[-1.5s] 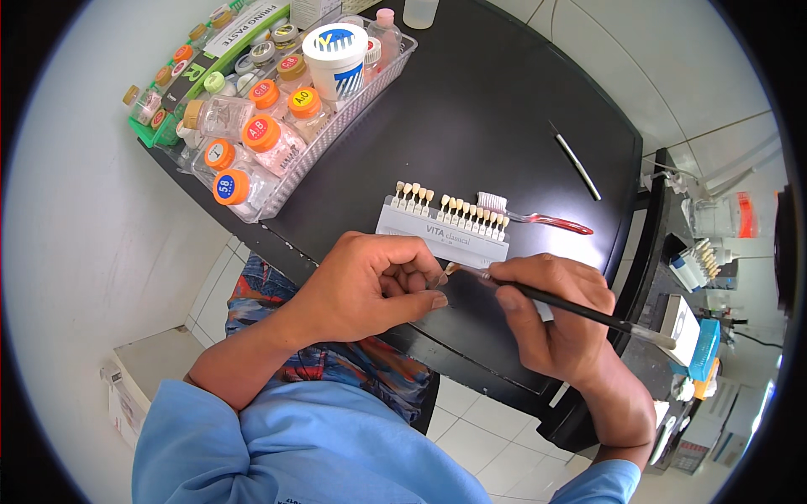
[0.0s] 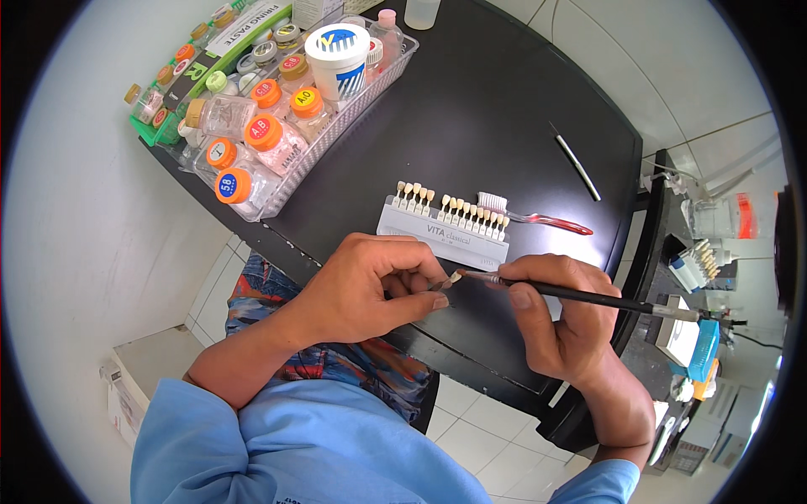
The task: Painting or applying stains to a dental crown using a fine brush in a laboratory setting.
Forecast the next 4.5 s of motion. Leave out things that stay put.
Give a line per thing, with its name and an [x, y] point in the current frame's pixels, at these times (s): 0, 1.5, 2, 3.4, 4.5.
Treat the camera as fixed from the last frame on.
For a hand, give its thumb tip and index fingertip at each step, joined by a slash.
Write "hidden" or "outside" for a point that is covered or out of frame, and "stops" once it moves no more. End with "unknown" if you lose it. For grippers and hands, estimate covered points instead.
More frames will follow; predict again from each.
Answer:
black-handled fine brush: [577, 295] [545, 324] [547, 323] [566, 233] [472, 293]
tooth shade tab: [450, 280] [432, 261] [433, 259] [421, 184] [431, 185]
left hand: [436, 304]/[437, 289] [428, 278]/[448, 238] [427, 278]/[448, 240] [421, 193]/[425, 171] [430, 194]/[431, 171]
right hand: [507, 279]/[514, 268] [491, 306]/[487, 276] [498, 296]/[498, 272] [564, 237]/[552, 228] [481, 273]/[484, 258]

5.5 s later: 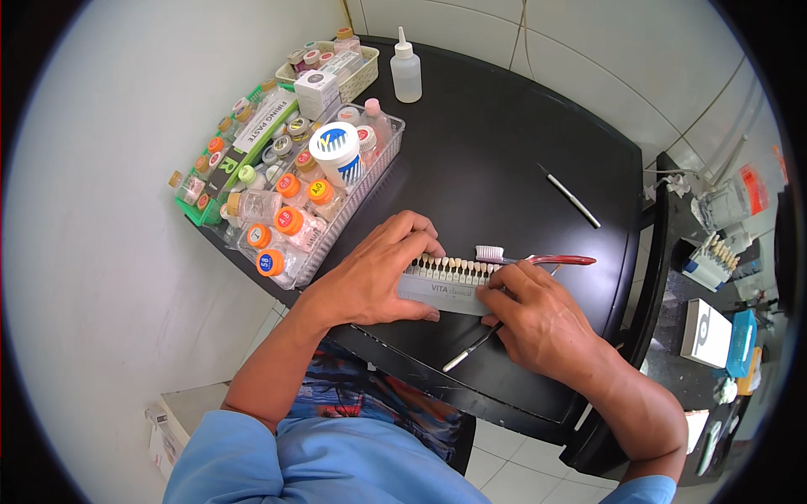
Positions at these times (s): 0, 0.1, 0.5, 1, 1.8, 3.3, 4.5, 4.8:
black-handled fine brush: [485, 336] [485, 337] [483, 336] [485, 335] [486, 335] [488, 338] [534, 355] [536, 348]
tooth shade tab: hidden hidden hidden hidden [444, 271] [438, 251] [477, 327] [479, 329]
left hand: [429, 317]/[438, 254] [427, 317]/[438, 256] [439, 270]/[435, 252] [441, 264]/[431, 250] [437, 270]/[434, 261] [439, 239]/[431, 230] [472, 322]/[468, 320] [469, 343]/[467, 333]
right hand: [495, 317]/[489, 297] [496, 317]/[490, 299] [500, 319]/[493, 304] [503, 318]/[494, 303] [502, 320]/[492, 307] [505, 328]/[490, 313] [515, 325]/[497, 314] [513, 319]/[501, 307]

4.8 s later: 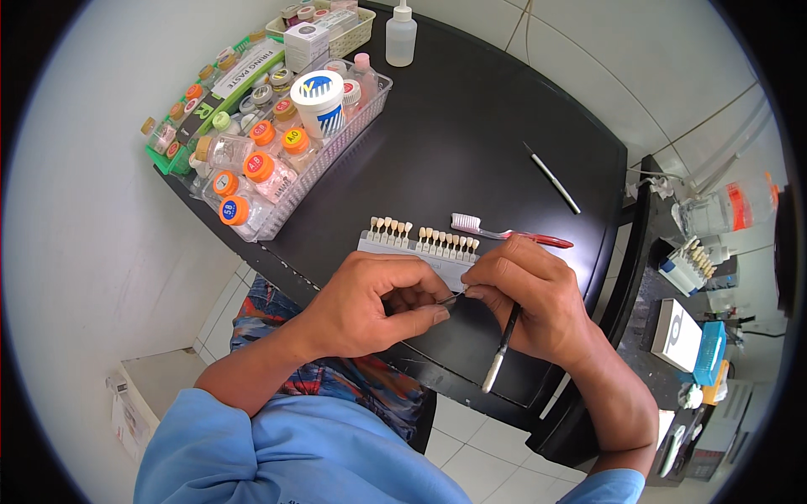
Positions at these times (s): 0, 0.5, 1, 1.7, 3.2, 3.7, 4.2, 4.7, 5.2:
black-handled fine brush: [511, 325] [519, 325] [565, 249] [572, 282] [575, 288] [567, 286] [568, 294] [559, 307] [563, 306]
tooth shade tab: [454, 299] [456, 299] [456, 297] [456, 281] [456, 284] [454, 290] stops
left hand: [439, 315]/[438, 304] [439, 314]/[442, 311] [441, 323]/[447, 314] [444, 305]/[440, 301] [443, 299]/[447, 296] [441, 310]/[433, 304] stops
right hand: [487, 294]/[477, 278] [485, 302]/[467, 286] [526, 248]/[512, 226] [518, 295]/[527, 271] [510, 304]/[524, 275] [528, 284]/[526, 276] [503, 297]/[517, 281] [494, 309]/[515, 287] [494, 306]/[516, 284]

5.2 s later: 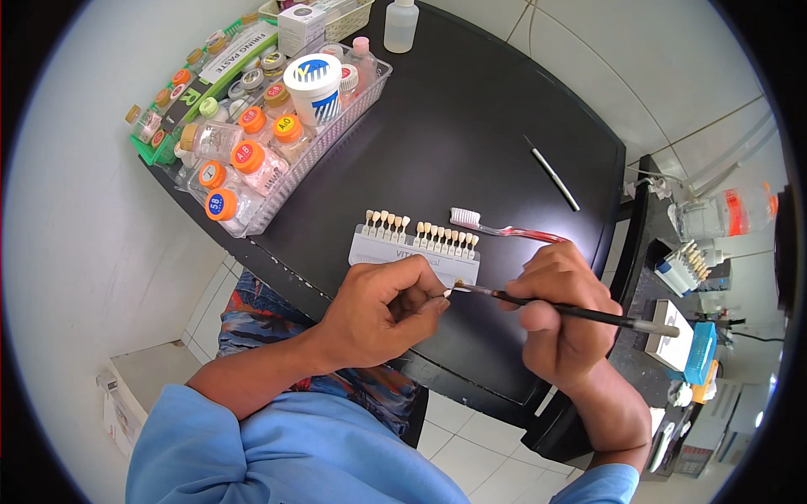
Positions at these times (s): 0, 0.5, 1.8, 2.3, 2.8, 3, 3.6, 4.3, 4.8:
black-handled fine brush: [567, 309] [561, 309] [557, 309] [554, 322] [562, 310] [561, 310] [578, 300] [576, 303] [557, 303]
right hand: [498, 308]/[519, 285] [502, 299]/[519, 283] [488, 321]/[508, 291] [482, 329]/[506, 300] [496, 309]/[517, 283] [500, 311]/[520, 285] [504, 316]/[524, 287] [504, 303]/[524, 279] [494, 298]/[518, 281]

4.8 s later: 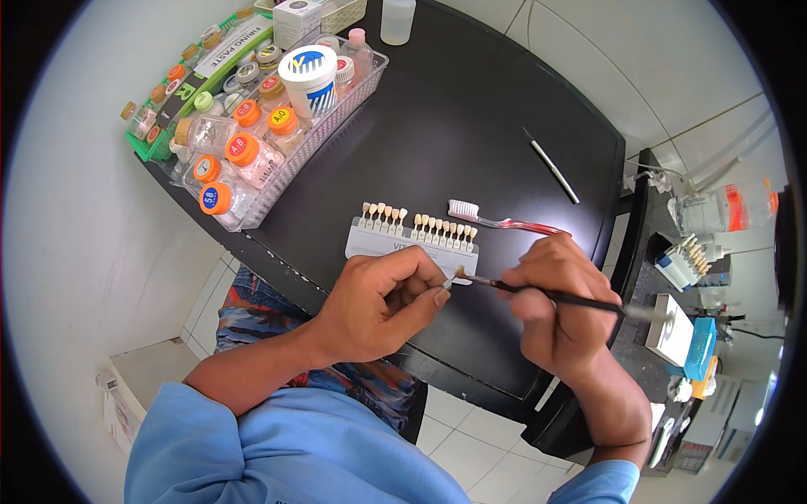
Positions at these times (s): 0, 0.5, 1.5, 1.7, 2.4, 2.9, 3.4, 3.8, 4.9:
black-handled fine brush: [557, 296] [498, 274] [527, 279] [525, 287] [550, 286] [551, 286] [551, 285] [548, 314] [563, 292]
tooth shade tab: [451, 280] [458, 279] [464, 294] [462, 297] [446, 267] [447, 268] [447, 269] [448, 268] [451, 264]
left hand: [440, 298]/[433, 296] [441, 298]/[434, 296] [443, 309]/[445, 298] [446, 317]/[450, 298] [440, 286]/[446, 249] [441, 289]/[448, 245] stops
right hand: [494, 291]/[517, 274] [494, 275]/[473, 249] [503, 280]/[484, 271] [507, 287]/[481, 278] [499, 291]/[514, 267] [501, 283]/[509, 272] [506, 285]/[508, 278] [491, 305]/[497, 294] [492, 296]/[514, 284]

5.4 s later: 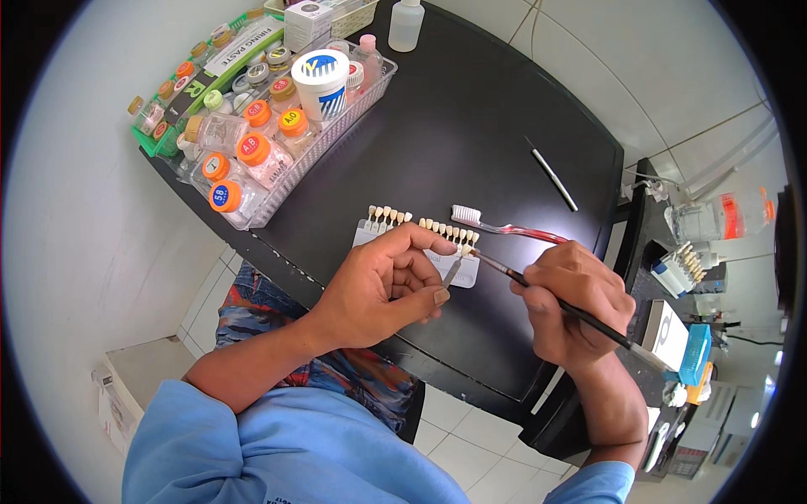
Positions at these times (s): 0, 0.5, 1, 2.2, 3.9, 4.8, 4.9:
black-handled fine brush: [567, 307] [559, 315] [580, 306] [539, 254] [578, 292] [563, 319] [586, 281]
left hand: [441, 297]/[450, 254] [435, 285]/[445, 255] [437, 293]/[448, 263] [432, 303]/[443, 273] [444, 296]/[445, 293] stops
right hand: [497, 290]/[523, 278] [503, 321]/[525, 286] [539, 306]/[549, 276] [501, 264]/[506, 240] [523, 293]/[529, 269] [505, 312]/[518, 291] [520, 286]/[531, 274]

